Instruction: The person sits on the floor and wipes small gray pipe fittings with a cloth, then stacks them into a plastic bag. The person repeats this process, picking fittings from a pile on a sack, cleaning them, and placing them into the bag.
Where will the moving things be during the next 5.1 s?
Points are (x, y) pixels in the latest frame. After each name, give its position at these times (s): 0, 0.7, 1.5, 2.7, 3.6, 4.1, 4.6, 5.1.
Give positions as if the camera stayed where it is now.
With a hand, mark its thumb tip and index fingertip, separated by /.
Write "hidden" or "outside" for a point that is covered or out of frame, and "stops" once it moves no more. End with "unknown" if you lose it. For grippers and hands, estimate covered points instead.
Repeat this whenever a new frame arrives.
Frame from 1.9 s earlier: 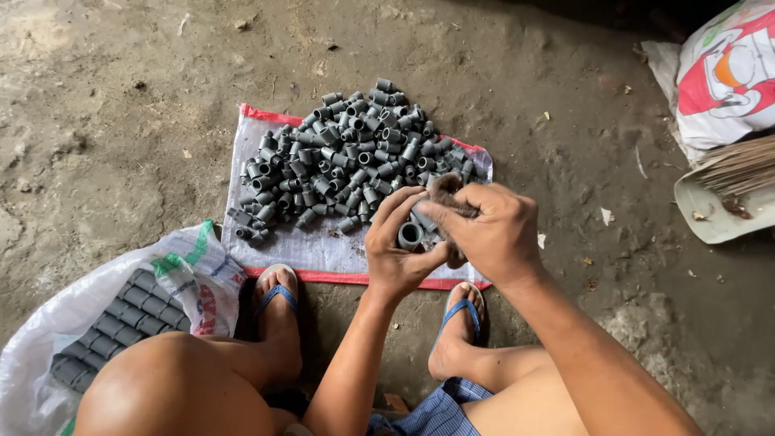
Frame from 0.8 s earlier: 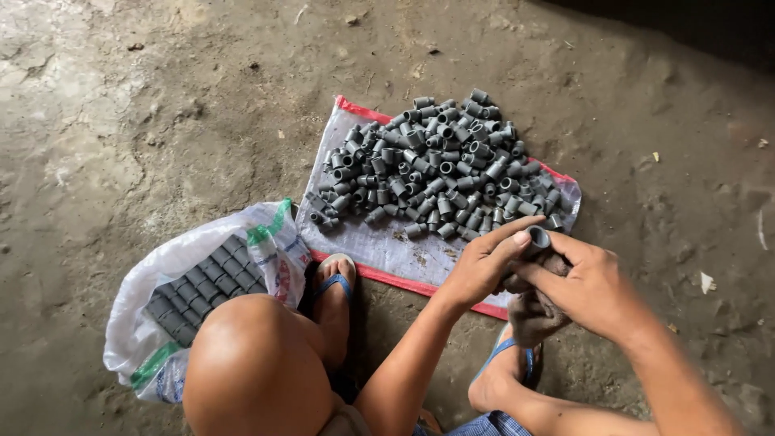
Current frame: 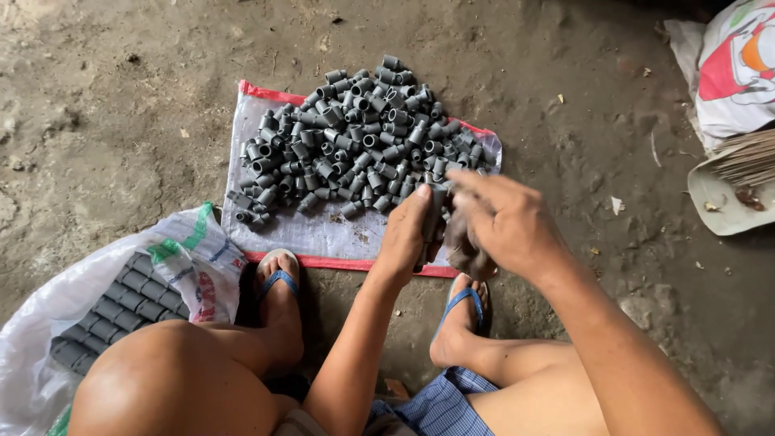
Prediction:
brownish-pink cloth: (465, 242) (494, 223) (487, 180) (455, 207) (479, 229) (480, 226) (447, 221) (443, 201)
stack of nested gray pipe fittings: (432, 224) (363, 225) hidden (427, 200) (423, 227) (450, 230) (413, 209) (384, 193)
gray pipe fitting: hidden hidden (410, 98) (412, 143) (468, 177) (464, 186) (411, 161) (378, 152)
left hand: (424, 190)/(445, 213) (359, 194)/(357, 198) (406, 124)/(415, 103) (432, 134)/(426, 139) (417, 179)/(446, 205) (455, 197)/(473, 213) (401, 169)/(432, 184) (364, 147)/(399, 177)
right hand: (456, 198)/(445, 172) (489, 196)/(492, 159) (496, 158)/(494, 151) (442, 147)/(433, 125) (490, 172)/(482, 154) (474, 169)/(466, 154) (455, 196)/(436, 188) (464, 176)/(459, 174)

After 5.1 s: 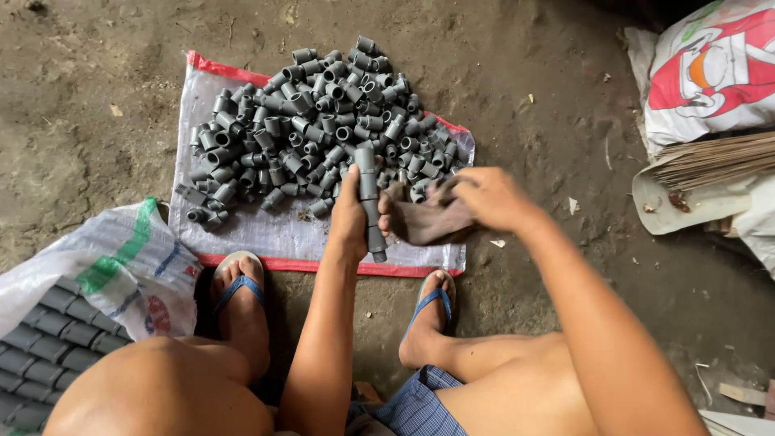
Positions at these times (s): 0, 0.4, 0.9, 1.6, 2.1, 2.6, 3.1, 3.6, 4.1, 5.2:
brownish-pink cloth: (430, 214) (470, 203) (439, 204) (464, 189) (509, 246) (461, 243) (478, 247) (444, 240) (420, 260) (405, 294)
stack of nested gray pipe fittings: (369, 206) (351, 208) (359, 209) (416, 216) (436, 262) (423, 297) (437, 299) (427, 288) (410, 249) (381, 234)
gray pipe fitting: (364, 160) (337, 175) (347, 177) (429, 183) hidden hidden hidden hidden hidden hidden
gray pipe fitting: hidden hidden (441, 161) (461, 151) (462, 197) hidden hidden hidden (409, 187) (347, 190)
left hand: (349, 154)/(386, 189) (331, 180)/(355, 181) (342, 176)/(363, 184) (427, 185)/(437, 173) (450, 217)/(469, 191) (450, 224)/(471, 216) (455, 216)/(478, 243) (442, 214)/(454, 244) (400, 203)/(419, 210) (351, 188)/(361, 190)
right hand: (454, 190)/(447, 186) (458, 174)/(463, 162) (433, 186)/(439, 175) (467, 153)/(464, 152) (540, 185)/(534, 164) (477, 198)/(473, 187) (465, 213)/(454, 186) (455, 212)/(445, 175) (415, 265)/(404, 255) (393, 277)/(391, 243)

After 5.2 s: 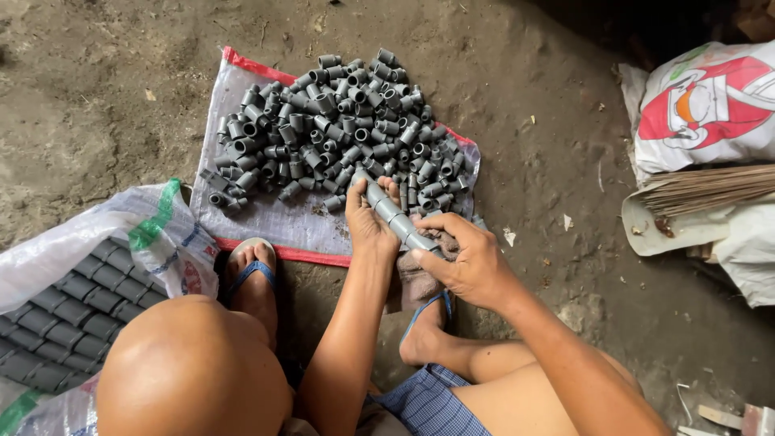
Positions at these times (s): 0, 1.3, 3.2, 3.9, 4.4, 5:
brownish-pink cloth: (421, 269) (442, 230) (431, 218) (412, 223) (410, 231) (199, 269)
white woven plastic bag: (97, 291) (97, 291) (97, 291) (93, 339) (80, 340) (87, 340)
stack of nested gray pipe fittings: (397, 220) (404, 212) (130, 291) hidden hidden hidden
gray pipe fitting: (363, 182) (379, 195) hidden hidden hidden hidden
left hand: (368, 179)/(377, 183) (391, 185)/(381, 183) (47, 272)/(66, 262) (111, 400)/(95, 434) (91, 336)/(66, 344) (110, 308)/(76, 315)
right hand: (411, 253)/(411, 222) (410, 227)/(436, 225) (427, 162)/(409, 182) (391, 205)/(400, 210) (386, 216)/(389, 222) (181, 279)/(195, 276)

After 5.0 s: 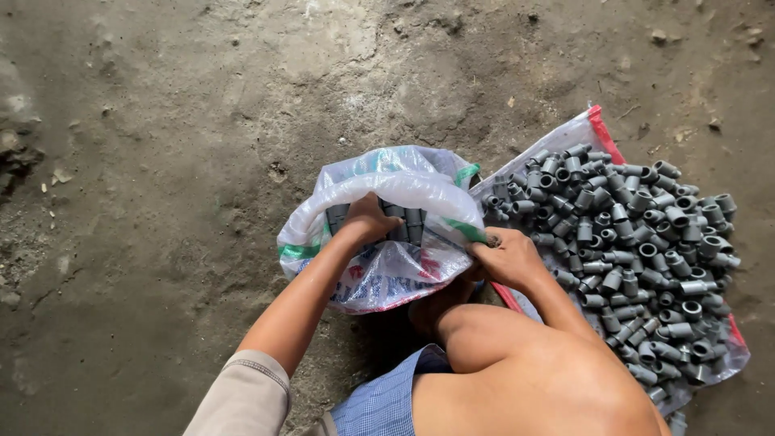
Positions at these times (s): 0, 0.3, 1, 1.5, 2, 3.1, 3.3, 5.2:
brownish-pink cloth: (484, 252) (514, 247) (511, 253) (514, 250) (516, 244) (485, 287) (501, 257) (755, 424)
white woven plastic bag: (381, 230) (402, 225) (404, 228) (407, 228) (407, 222) (399, 229) (413, 218) (425, 248)
left hand: (402, 222)/(378, 208) (411, 223)/(383, 206) (429, 226)/(417, 222) (448, 225)/(435, 214) (407, 204)/(436, 210) (451, 255)/(448, 222) (431, 231)/(454, 207) (395, 223)/(378, 217)
right hand: (470, 248)/(474, 253) (512, 214)/(510, 217) (504, 219)/(503, 220) (506, 217)/(507, 218) (504, 214)/(504, 214) (473, 250)/(476, 262) (500, 208)/(495, 213) outside/(769, 404)

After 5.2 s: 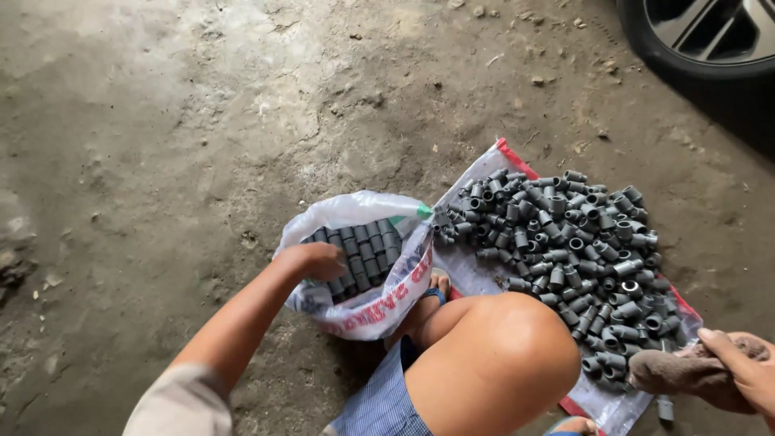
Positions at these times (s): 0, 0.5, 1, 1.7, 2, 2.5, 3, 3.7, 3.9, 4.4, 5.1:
brownish-pink cloth: (688, 372) (684, 388) (682, 390) (693, 393) (692, 389) (702, 403) (680, 389) (748, 435) (734, 431) outside outside
white woven plastic bag: (357, 264) (328, 241) (328, 241) (328, 241) (345, 241) (344, 244) (357, 222) stops
gray pipe fitting: hidden hidden hidden hidden hidden hidden hidden hidden (509, 268) (716, 289) outside
left hand: (344, 258)/(333, 257) (342, 301)/(344, 251) (312, 241)/(275, 216) (347, 240)/(353, 221) (387, 260)/(390, 181) (361, 264)/(361, 269) (406, 269)/(406, 246) (518, 287)/(519, 272) (507, 290)/(510, 279) (736, 292)/(709, 281) outside
right hand: (702, 330)/(693, 351) (699, 343)/(687, 369) (701, 346)/(687, 371) (701, 352)/(694, 377) (701, 354)/(708, 379) (699, 361)/(713, 387) (679, 348)/(694, 366) outside/(763, 428) outside/(758, 426) outside outside

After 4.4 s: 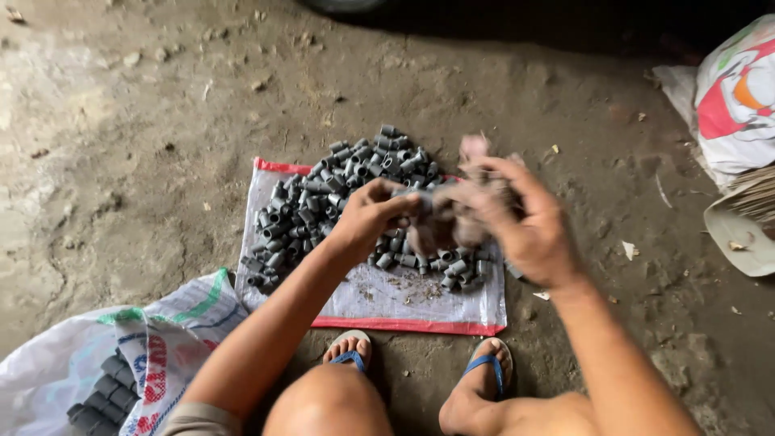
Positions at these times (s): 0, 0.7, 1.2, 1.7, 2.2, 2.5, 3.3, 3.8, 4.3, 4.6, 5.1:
brownish-pink cloth: (472, 200) (490, 220) (483, 217) (477, 242) (450, 291) (454, 255) (483, 219) (455, 249) (466, 250) (501, 248) (521, 242)
gray pipe fitting: (414, 201) (449, 186) (463, 207) (420, 175) (443, 217) (405, 181) (456, 198) (427, 177) (460, 214) hidden hidden
left hand: (420, 197)/(411, 195) (440, 179)/(435, 175) (459, 200)/(450, 202) (412, 148)/(420, 165) (486, 234)/(476, 216) (441, 180)/(428, 196) (452, 167)/(455, 164) (426, 134)/(438, 117) (495, 233)/(494, 169) (313, 168)/(296, 194) (277, 270)/(267, 262)
right hand: (467, 206)/(470, 175) (523, 157)/(481, 162) (493, 185)/(494, 166) (504, 200)/(500, 199) (505, 200)/(501, 206) (481, 255)/(503, 259) (471, 226)/(464, 231) (496, 218)/(468, 209) (481, 200)/(478, 198) (544, 199)/(529, 189) (554, 204)/(531, 195)

